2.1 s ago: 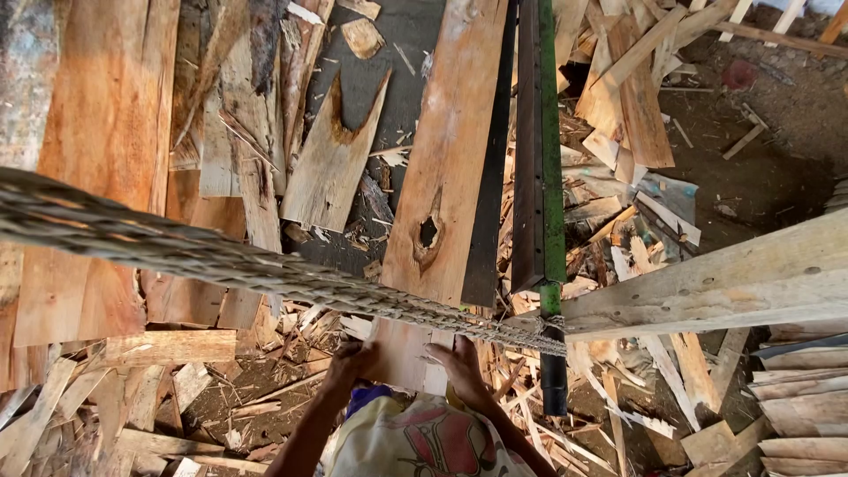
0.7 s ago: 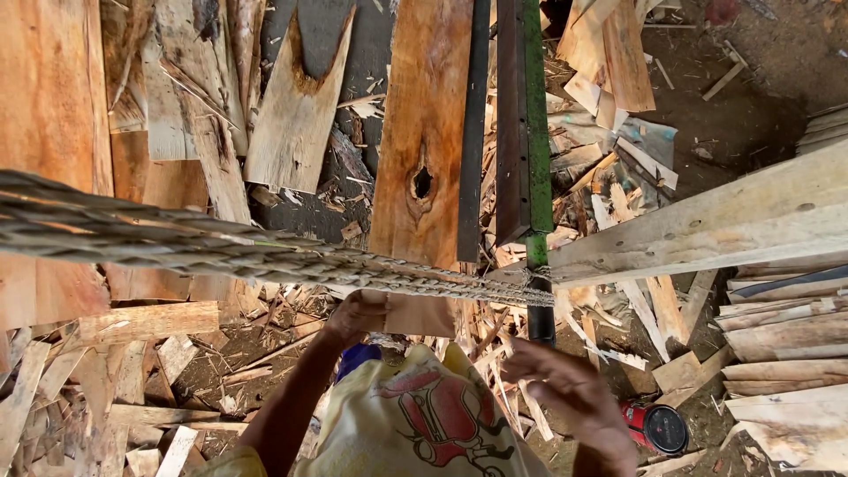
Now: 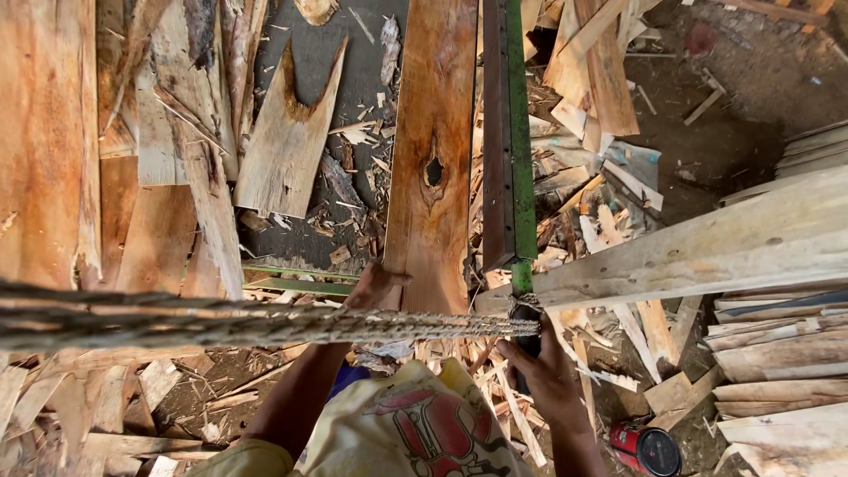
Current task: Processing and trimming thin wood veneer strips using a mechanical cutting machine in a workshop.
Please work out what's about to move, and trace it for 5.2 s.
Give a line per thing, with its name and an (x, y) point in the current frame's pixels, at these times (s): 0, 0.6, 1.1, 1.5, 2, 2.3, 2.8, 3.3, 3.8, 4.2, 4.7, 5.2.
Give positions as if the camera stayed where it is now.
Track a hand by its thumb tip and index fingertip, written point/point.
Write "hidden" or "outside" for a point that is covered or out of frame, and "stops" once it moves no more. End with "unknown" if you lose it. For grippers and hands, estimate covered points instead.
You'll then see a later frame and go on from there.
veneer sheet with a knot hole: (436, 126) (429, 80) (429, 90) (430, 91) (421, 135) (415, 156) (371, 160) outside outside outside outside outside
wide split orange-brown veneer sheet: (42, 119) (42, 119) (42, 119) (42, 119) (42, 119) (42, 119) (42, 119) (42, 119) (42, 119) (42, 119) (42, 119) outside
green cutter blade arm with black handle: (510, 146) (488, 124) (501, 126) (486, 141) (502, 147) (505, 92) stops
left hand: (411, 273)/(394, 253) (412, 216)/(402, 211) (408, 212)/(405, 212) (413, 210)/(406, 207) (386, 262)/(387, 261) (376, 298)/(386, 300) (368, 326)/(359, 314) (159, 381)/(164, 378) outside outside outside outside
right hand: (501, 341)/(516, 315) (475, 326)/(496, 303) (503, 318)/(516, 298) (467, 316)/(484, 294) (488, 336)/(503, 313) (470, 359)/(471, 340) (406, 367)/(404, 342) (284, 349)/(275, 329) outside outside/(2, 396) (159, 391)/(176, 373) (122, 364)/(136, 351)

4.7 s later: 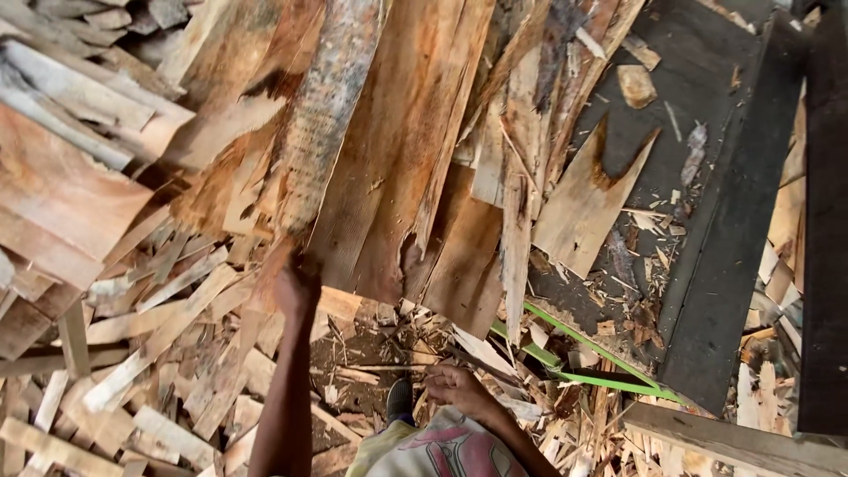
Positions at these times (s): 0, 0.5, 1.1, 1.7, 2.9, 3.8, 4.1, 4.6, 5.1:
wide split orange-brown veneer sheet: (404, 113) (400, 116) (474, 180) (726, 239) (801, 301) (843, 318) outside outside (834, 318)
left hand: (320, 262)/(304, 248) (262, 245)/(279, 233) (404, 354)/(399, 339) (549, 390)/(561, 386) (563, 420)/(589, 406) (637, 437)/(608, 397) (688, 442)/(664, 412) (648, 417)/(651, 408) (605, 399)/(583, 384)
right hand: (426, 388)/(426, 373) (446, 361)/(434, 346) (466, 356)/(481, 330) (631, 423)/(644, 408) (693, 452)/(697, 438) (689, 451)/(695, 428) (755, 451)/(760, 429) (669, 447)/(672, 420) (717, 475)/(700, 468)

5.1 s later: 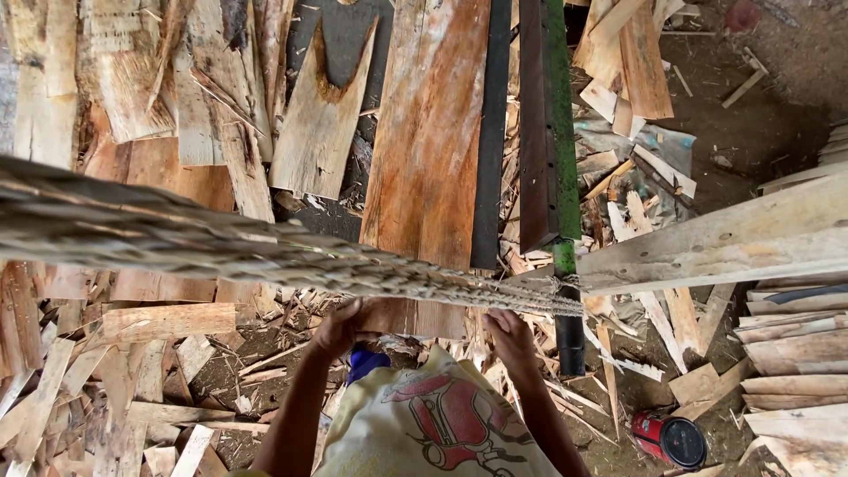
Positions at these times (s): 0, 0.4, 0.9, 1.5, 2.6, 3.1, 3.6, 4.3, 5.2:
wide split orange-brown veneer sheet: (431, 133) (443, 132) (451, 132) (453, 134) (450, 102) (442, 140) (336, 122) (275, 104) (313, 111)
green cutter blade arm with black handle: (547, 133) (547, 133) (547, 133) (544, 122) (538, 115) (527, 35) stops
left hand: (353, 300)/(368, 292) (409, 317)/(409, 300) (411, 302)/(417, 289) (412, 299)/(417, 283) (434, 229)/(430, 217) (415, 304)/(404, 295) (282, 308)/(321, 281) (254, 315)/(269, 304) (311, 246)/(311, 248)
right hand: (484, 316)/(483, 316) (475, 307)/(479, 318) (523, 317)/(520, 305) (546, 327)/(561, 287) (546, 317)/(558, 295) (509, 328)/(504, 330) (396, 309)/(393, 284) (322, 307)/(322, 281) unknown

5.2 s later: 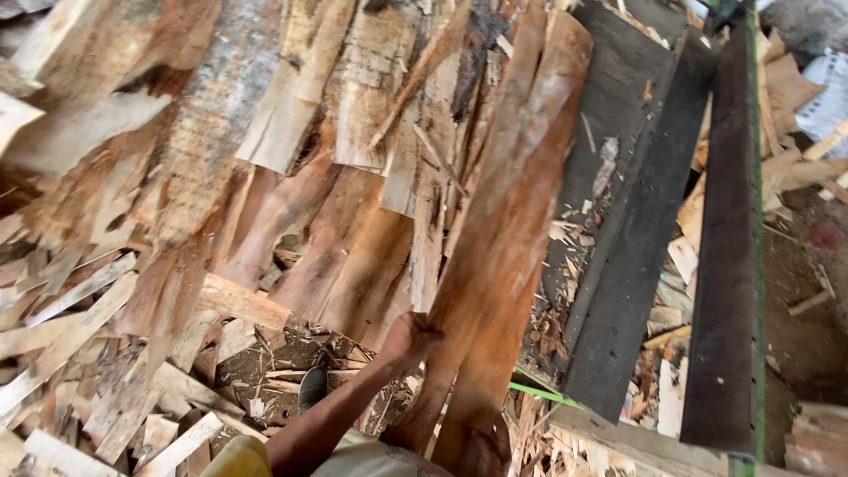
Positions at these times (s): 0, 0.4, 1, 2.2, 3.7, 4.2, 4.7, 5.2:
wide split orange-brown veneer sheet: (510, 219) (495, 135) (23, 121) hidden hidden hidden hidden hidden
long narrow pale veneer strip: (431, 192) hidden hidden (423, 144) (423, 151) (453, 162) (474, 200) (493, 255)
left hand: (445, 338)/(442, 339) (428, 324)/(416, 335) (50, 252)/(70, 245) (338, 209)/(320, 181) (335, 206)/(317, 179) (338, 207)/(321, 178) (340, 206)/(324, 178) (357, 232)/(359, 199)

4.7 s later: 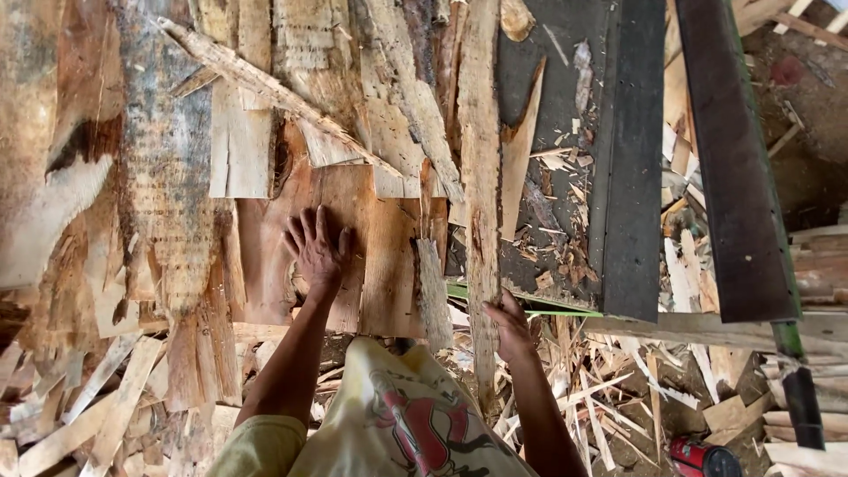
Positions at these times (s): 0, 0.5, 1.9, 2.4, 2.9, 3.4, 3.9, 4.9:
long narrow pale veneer strip: (480, 172) (516, 222) (644, 238) (658, 205) (666, 182) (633, 189) (624, 195) (642, 217)
green cutter blade arm with black handle: (735, 159) (735, 159) (735, 220) (742, 209) (730, 206) (673, 205) (696, 212) (733, 219)
left hand: (346, 227)/(318, 204) (373, 248)/(363, 214) (605, 370)/(596, 359) (627, 331)/(622, 317) (630, 315)/(625, 315) (602, 333)/(608, 333) (568, 347)/(563, 342) (605, 334)/(595, 310)
right hand: (481, 304)/(497, 287) (531, 343)/(546, 317) (840, 439)/(785, 406) (764, 414)/(767, 400) (716, 413)/(731, 403) (654, 389)/(653, 377) (679, 404)/(696, 378) (720, 411)/(727, 397)

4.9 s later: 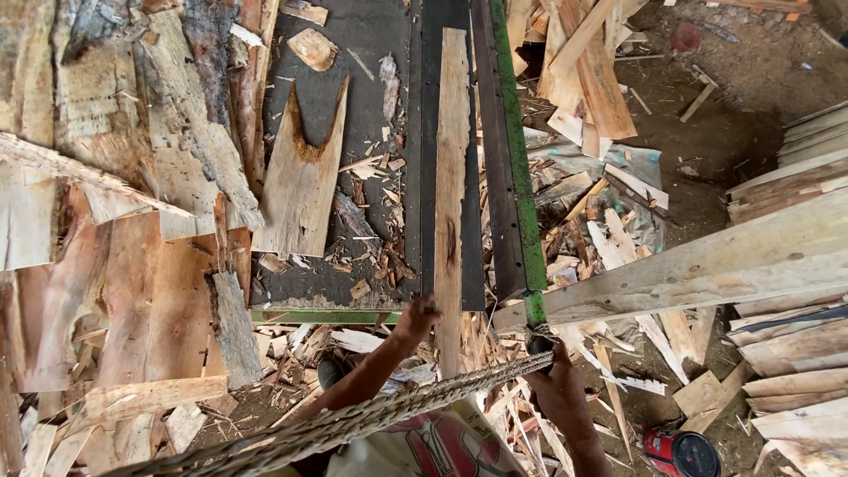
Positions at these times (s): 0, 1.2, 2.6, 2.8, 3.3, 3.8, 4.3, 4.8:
long narrow pale veneer strip: (450, 192) (463, 178) (442, 188) (387, 174) (253, 212) (247, 221) (247, 245) (153, 284)
green cutter blade arm with black handle: (511, 172) (491, 174) (522, 194) (522, 194) (529, 186) (511, 182) (502, 184) (515, 145)
left hand: (441, 317)/(435, 294) (456, 292)/(450, 271) (449, 269)/(435, 254) (415, 229)/(414, 221) (352, 224)/(342, 222) (371, 222)/(361, 224) (364, 228)/(360, 229) (341, 287)/(329, 271)
right hand: (527, 369)/(539, 353) (493, 362)/(508, 351) (471, 414)/(477, 375) (487, 390)/(483, 382) (550, 360)/(544, 329) (527, 370)/(526, 346) (510, 363)/(511, 352) (533, 361)/(547, 342)

